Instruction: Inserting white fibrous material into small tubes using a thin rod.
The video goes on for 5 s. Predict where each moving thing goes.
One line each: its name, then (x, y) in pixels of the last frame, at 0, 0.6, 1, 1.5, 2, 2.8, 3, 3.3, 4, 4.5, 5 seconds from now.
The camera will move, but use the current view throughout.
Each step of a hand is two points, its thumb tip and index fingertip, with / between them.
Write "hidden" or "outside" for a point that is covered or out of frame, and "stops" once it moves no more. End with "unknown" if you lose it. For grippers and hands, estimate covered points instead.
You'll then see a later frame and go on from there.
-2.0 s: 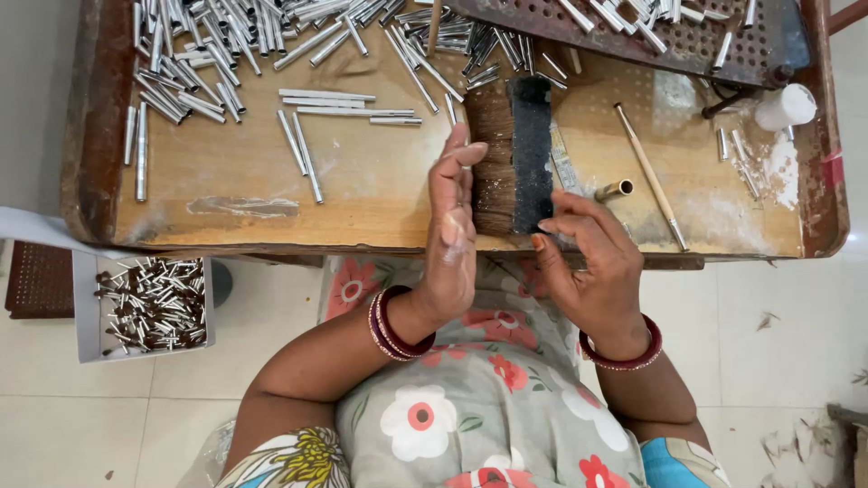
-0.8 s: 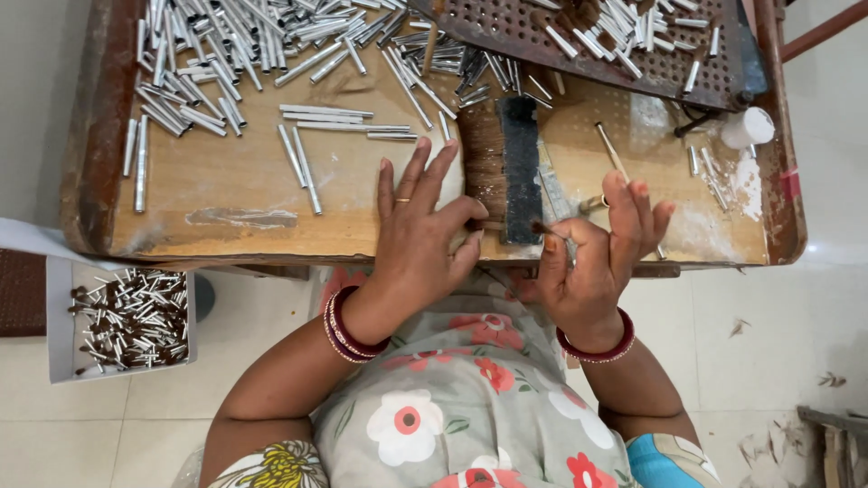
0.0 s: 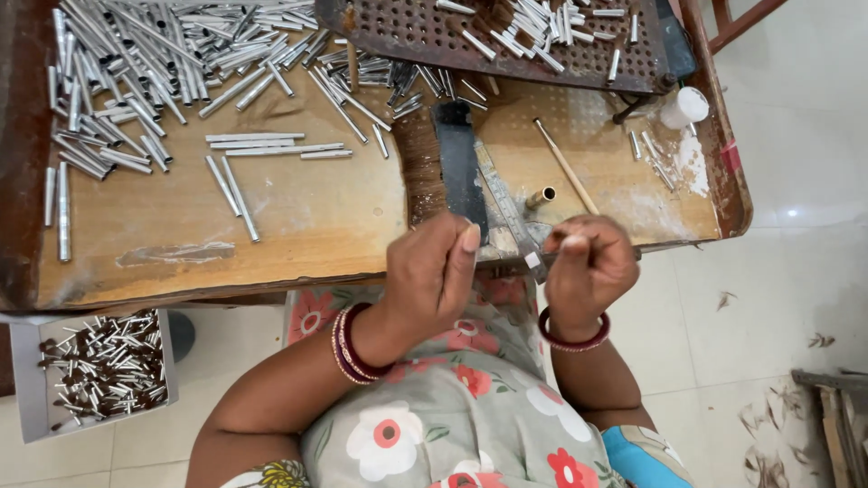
brass cylindrical cup: (541, 198) (541, 198) (541, 198) (557, 197) (561, 198) (562, 191) (547, 193) stops
tuft of brown bristles: (556, 243) (565, 197) (561, 196) (557, 195) (564, 196) (566, 189) (560, 190) (575, 194) (538, 247) (521, 252) (514, 252)
left hand: (472, 232)/(470, 242) (534, 215)/(566, 144) (538, 213)/(551, 130) (400, 183)/(394, 186) (401, 189)/(384, 186) (405, 194)/(386, 192) (407, 200)/(388, 195) (461, 229)/(449, 206) (530, 246)/(523, 254) (508, 247)/(499, 260) (506, 261)/(499, 261)
right hand: (572, 236)/(570, 232) (567, 193)/(569, 196) (538, 255)/(570, 175) (537, 206)/(561, 181) (536, 201)/(556, 191) (543, 197)/(561, 184) (558, 185)/(569, 177) (581, 191)/(580, 192) (541, 266)/(544, 246) (531, 294)/(534, 230) (518, 254)/(523, 251)

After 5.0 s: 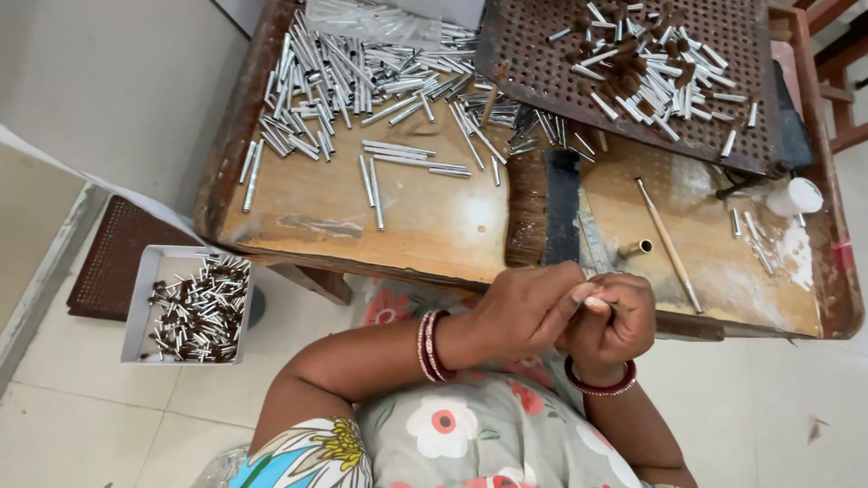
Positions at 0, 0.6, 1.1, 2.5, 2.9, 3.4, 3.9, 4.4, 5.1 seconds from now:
thin wooden rod: (669, 244) (669, 244) (669, 244) (669, 244) (669, 244) (671, 234) (588, 287) (673, 230) (720, 226)
small silver tube: hidden hidden (591, 297) (580, 304) (579, 306) (514, 230) (517, 233) (557, 270) (577, 320)
tuft of brown bristles: (591, 289) (621, 291) (610, 307) (596, 307) (592, 315) (526, 242) (523, 238) (548, 263) (564, 305)
left hand: (585, 293)/(577, 293) (434, 95)/(443, 83) (561, 302)/(582, 287) (566, 310)/(573, 293) (572, 313)/(573, 293) (513, 238)/(516, 231) (520, 242)/(521, 239) (565, 283)/(553, 276) (564, 289)/(564, 300)
right hand: (594, 292)/(597, 292) (633, 292)/(638, 285) (633, 310)/(618, 301) (587, 383)/(610, 287) (594, 333)/(599, 314) (676, 241)/(684, 244) (598, 298)/(614, 293) (645, 276)/(660, 261) (579, 336)/(584, 326)

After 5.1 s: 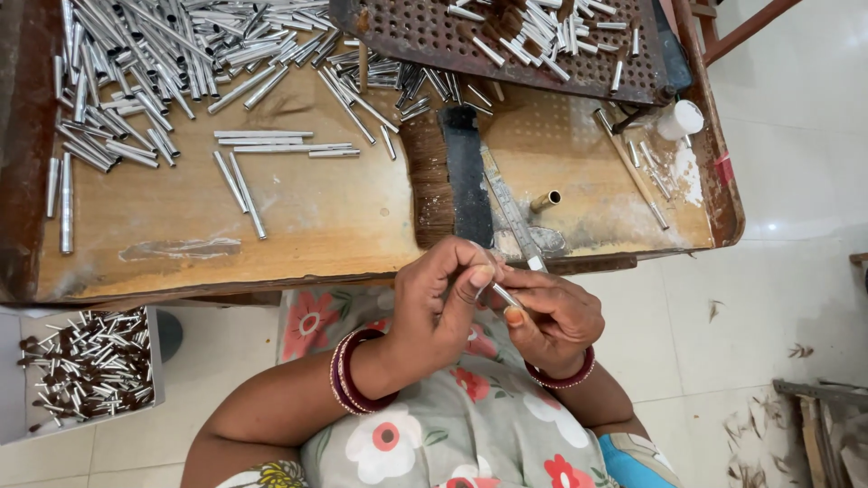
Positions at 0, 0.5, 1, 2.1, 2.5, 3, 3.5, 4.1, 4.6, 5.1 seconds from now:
small silver tube: (503, 294) (503, 287) (556, 289) (597, 94) hidden hidden hidden hidden hidden hidden
tuft of brown bristles: (488, 281) (500, 272) (553, 271) (586, 76) hidden hidden hidden hidden hidden hidden
tuft of brown bristles: hidden hidden hidden hidden hidden hidden (436, 230) (496, 259) (566, 197) (560, 197)
left hand: (483, 268)/(486, 276) (506, 296)/(503, 297) (526, 317)/(527, 291) (426, 185)/(425, 147) (444, 268)/(453, 193) (399, 213)/(354, 165) (435, 240)/(429, 221) (497, 254)/(485, 262) (535, 215)/(518, 166) (534, 211)/(563, 150)
right hand: (508, 310)/(514, 296) (497, 306)/(508, 300) (559, 302)/(568, 292) (616, 115)/(619, 100) (499, 235)/(504, 220) (445, 239)/(446, 222) (447, 225)/(452, 220) (496, 260)/(510, 248) (586, 189)/(585, 188) (561, 198)/(562, 193)

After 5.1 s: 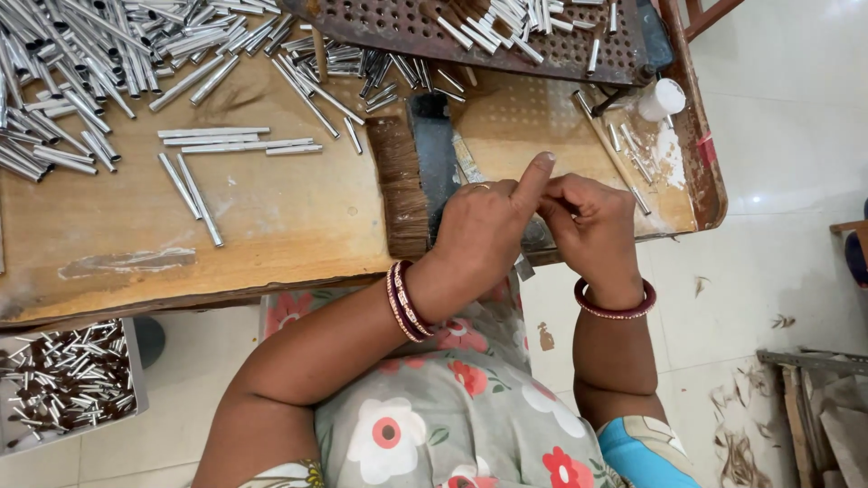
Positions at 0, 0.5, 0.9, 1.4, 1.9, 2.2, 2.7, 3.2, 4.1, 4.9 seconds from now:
tuft of brown bristles: (541, 198) (544, 192) (540, 197) (547, 196) (538, 190) (543, 194) (535, 253) (518, 270) (556, 252) (525, 276)
left hand: (516, 213)/(542, 151) (475, 207)/(459, 165) (374, 193)/(354, 181) (383, 198)/(362, 184) (384, 198)/(366, 184) (387, 205)/(369, 191) (519, 261)/(514, 249) (511, 269)/(505, 279) (291, 105)/(298, 88) (489, 276)/(490, 259)
right hand: (542, 199)/(543, 193) (531, 204)/(555, 170) (518, 204)/(540, 197) (517, 201)/(539, 195) (530, 194)/(547, 179) (544, 181)/(551, 182) (563, 256)/(555, 246) (514, 277)/(527, 261) (566, 255)/(571, 244) (555, 275)/(541, 263)

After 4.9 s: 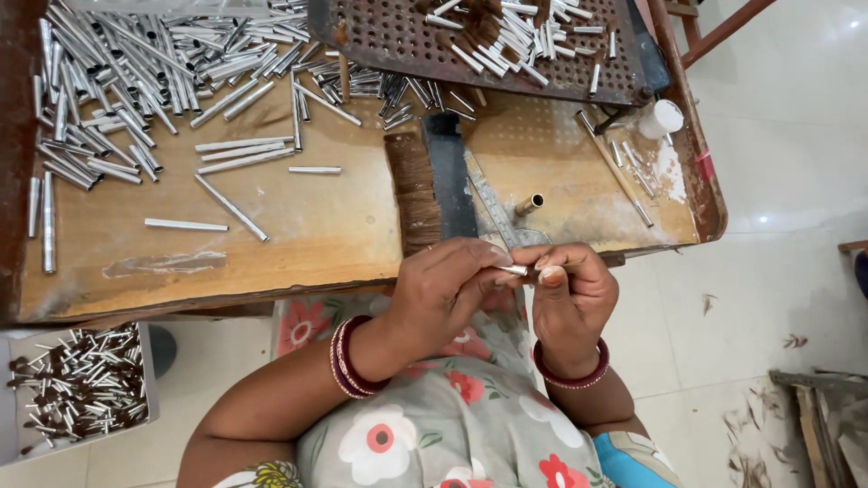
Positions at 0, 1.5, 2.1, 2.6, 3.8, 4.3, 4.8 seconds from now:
thin wooden rod: (616, 168) (616, 168) (631, 172) (505, 284) (609, 182) stops
small silver tube: (511, 270) (501, 281) (457, 243) (423, 229) (492, 291) (486, 301) (488, 291)
tuft of brown bristles: (532, 274) (518, 281) (472, 250) (438, 241) (477, 278) (472, 288) (481, 276)
left hand: (497, 273)/(499, 256) (496, 288)/(492, 277) (459, 251)/(456, 241) (420, 237)/(422, 230) (473, 283)/(480, 281) (463, 272)/(467, 283) (494, 300)/(488, 301)
right hand: (560, 272)/(546, 262) (530, 358)/(539, 255) (624, 170)/(640, 167) (516, 282)/(528, 278) (496, 302)/(502, 286) (493, 314)/(502, 297) (493, 328)/(509, 331)

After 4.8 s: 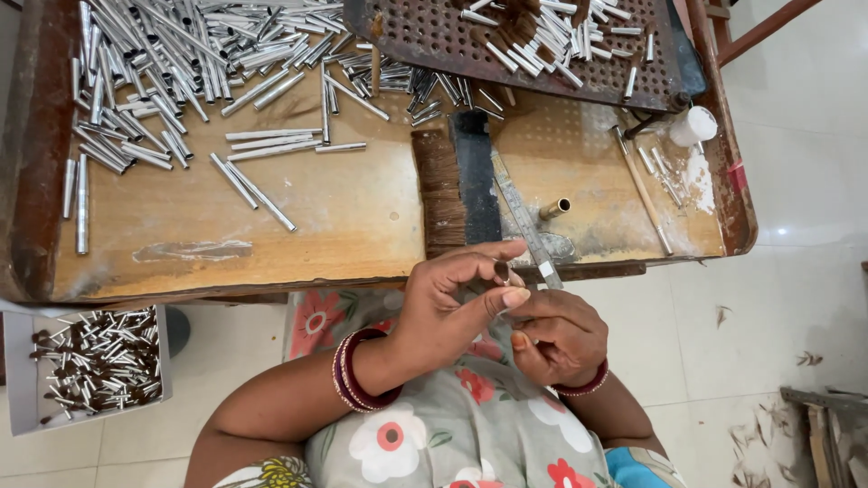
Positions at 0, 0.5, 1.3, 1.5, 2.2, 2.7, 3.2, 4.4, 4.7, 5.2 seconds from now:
small silver tube: (509, 287) (565, 296) (528, 311) (508, 285) hidden hidden hidden hidden hidden hidden
tuft of brown bristles: (502, 271) (557, 278) (521, 298) (502, 277) hidden hidden hidden hidden hidden hidden
tuft of brown bristles: hidden hidden hidden hidden hidden hidden (431, 242) (557, 250) (573, 211) (568, 199)
left hand: (516, 296)/(509, 297) (515, 344)/(499, 318) (534, 319)/(528, 325) (516, 296)/(502, 304) (405, 203)/(383, 155) (483, 257)/(430, 170) (424, 258)/(418, 219) (485, 235)/(478, 247) (558, 214)/(577, 145) (545, 210)/(573, 140)
right hand: (511, 325)/(527, 328) (573, 302)/(573, 291) (541, 323)/(550, 327) (516, 331)/(518, 325) (568, 27)/(576, 30) (496, 249)/(502, 235) (440, 244)/(447, 240) (568, 254)/(567, 244) (586, 201)/(583, 200) (567, 204)/(567, 192)

